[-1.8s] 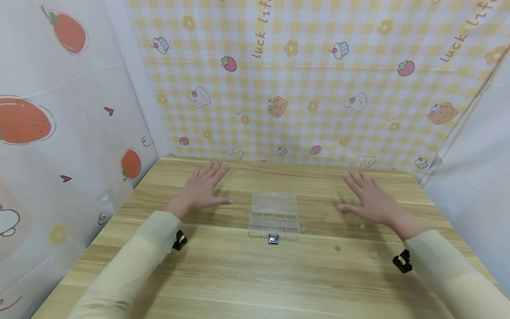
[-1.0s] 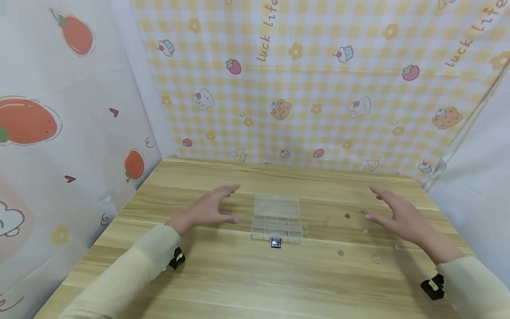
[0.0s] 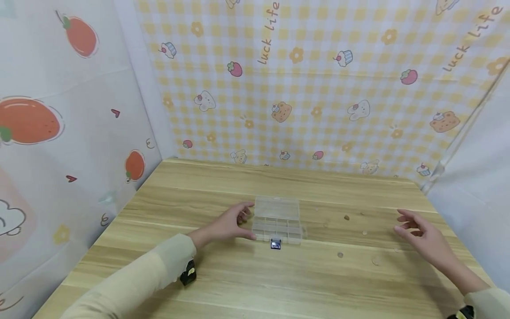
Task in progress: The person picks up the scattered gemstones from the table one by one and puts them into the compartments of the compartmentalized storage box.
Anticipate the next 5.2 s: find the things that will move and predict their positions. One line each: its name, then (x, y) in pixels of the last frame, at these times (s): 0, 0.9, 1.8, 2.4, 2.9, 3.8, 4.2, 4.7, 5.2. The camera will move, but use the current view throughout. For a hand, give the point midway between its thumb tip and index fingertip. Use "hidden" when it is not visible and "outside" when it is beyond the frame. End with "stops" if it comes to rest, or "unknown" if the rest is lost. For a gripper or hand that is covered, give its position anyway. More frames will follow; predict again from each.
small clear gemstone: (396, 250) (396, 250) (396, 250) (397, 249) (397, 249) (396, 246) (391, 239) (375, 230) (358, 222)
right hand: (398, 219) (398, 241) (395, 249) (396, 250) (395, 251) (397, 249) (391, 241) (375, 230) (356, 223)

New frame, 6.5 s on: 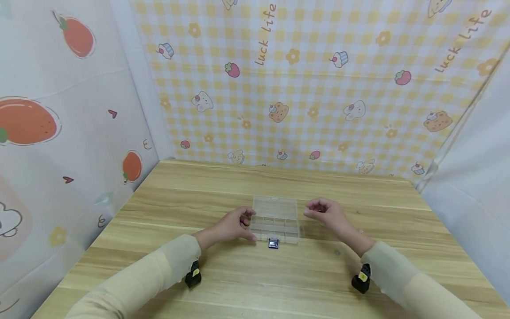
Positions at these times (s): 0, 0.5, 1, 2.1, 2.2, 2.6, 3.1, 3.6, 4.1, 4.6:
small clear gemstone: (306, 210) (288, 209) (273, 209) (257, 216) (256, 217) (256, 218) (256, 218) (257, 218) hidden hidden
right hand: (304, 211) (285, 211) (269, 210) (254, 218) (254, 219) (253, 221) (252, 220) (254, 219) (260, 214) (272, 209)

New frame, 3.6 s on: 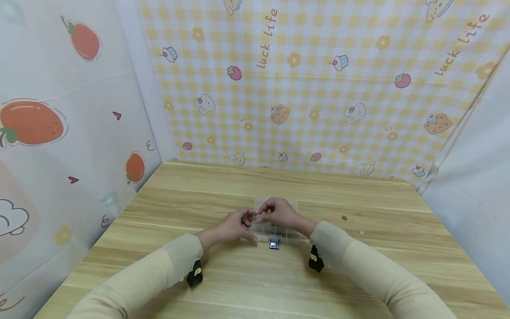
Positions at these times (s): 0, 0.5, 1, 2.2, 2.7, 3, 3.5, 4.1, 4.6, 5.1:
right hand: (255, 219) (261, 214) (274, 210) (317, 211) (340, 213) (353, 214) (363, 224) (361, 230) stops

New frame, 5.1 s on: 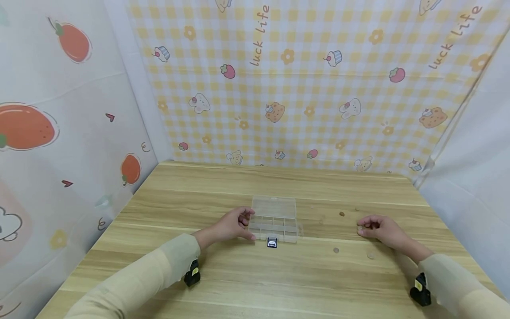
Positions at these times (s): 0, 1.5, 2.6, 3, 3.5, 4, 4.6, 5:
small pale gemstone: (359, 229) (358, 227) (334, 215) (321, 213) (304, 211) (290, 209) (276, 210) (269, 213)
right hand: (357, 229) (357, 228) (333, 215) (319, 212) (302, 211) (288, 210) (272, 212) (266, 214)

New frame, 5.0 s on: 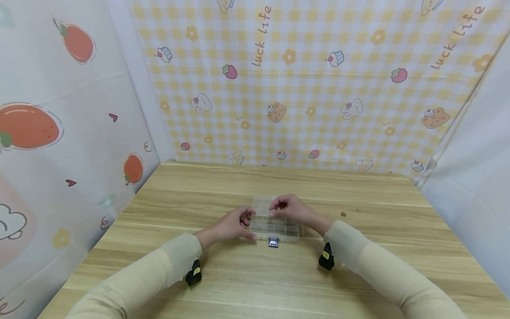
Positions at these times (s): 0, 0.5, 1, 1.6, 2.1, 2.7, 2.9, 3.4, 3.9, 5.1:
right hand: (267, 214) (264, 217) (263, 219) (265, 218) (281, 210) (307, 202) (316, 200) (341, 198) (352, 200) (358, 208)

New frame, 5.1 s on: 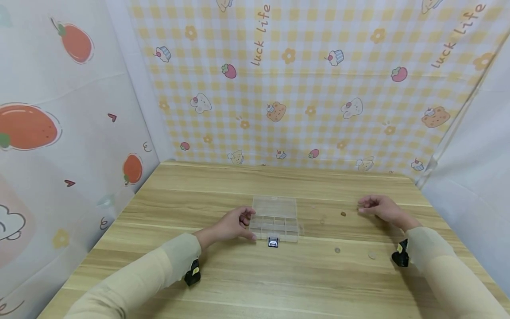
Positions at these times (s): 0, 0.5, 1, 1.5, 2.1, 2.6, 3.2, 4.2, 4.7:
tiny amber gemstone: (358, 210) (358, 209) (357, 209) (357, 209) (358, 208) (356, 207) (346, 207) (323, 205) (309, 204)
right hand: (358, 208) (357, 209) (356, 209) (355, 210) (357, 209) (355, 209) (346, 208) (321, 207) (307, 207)

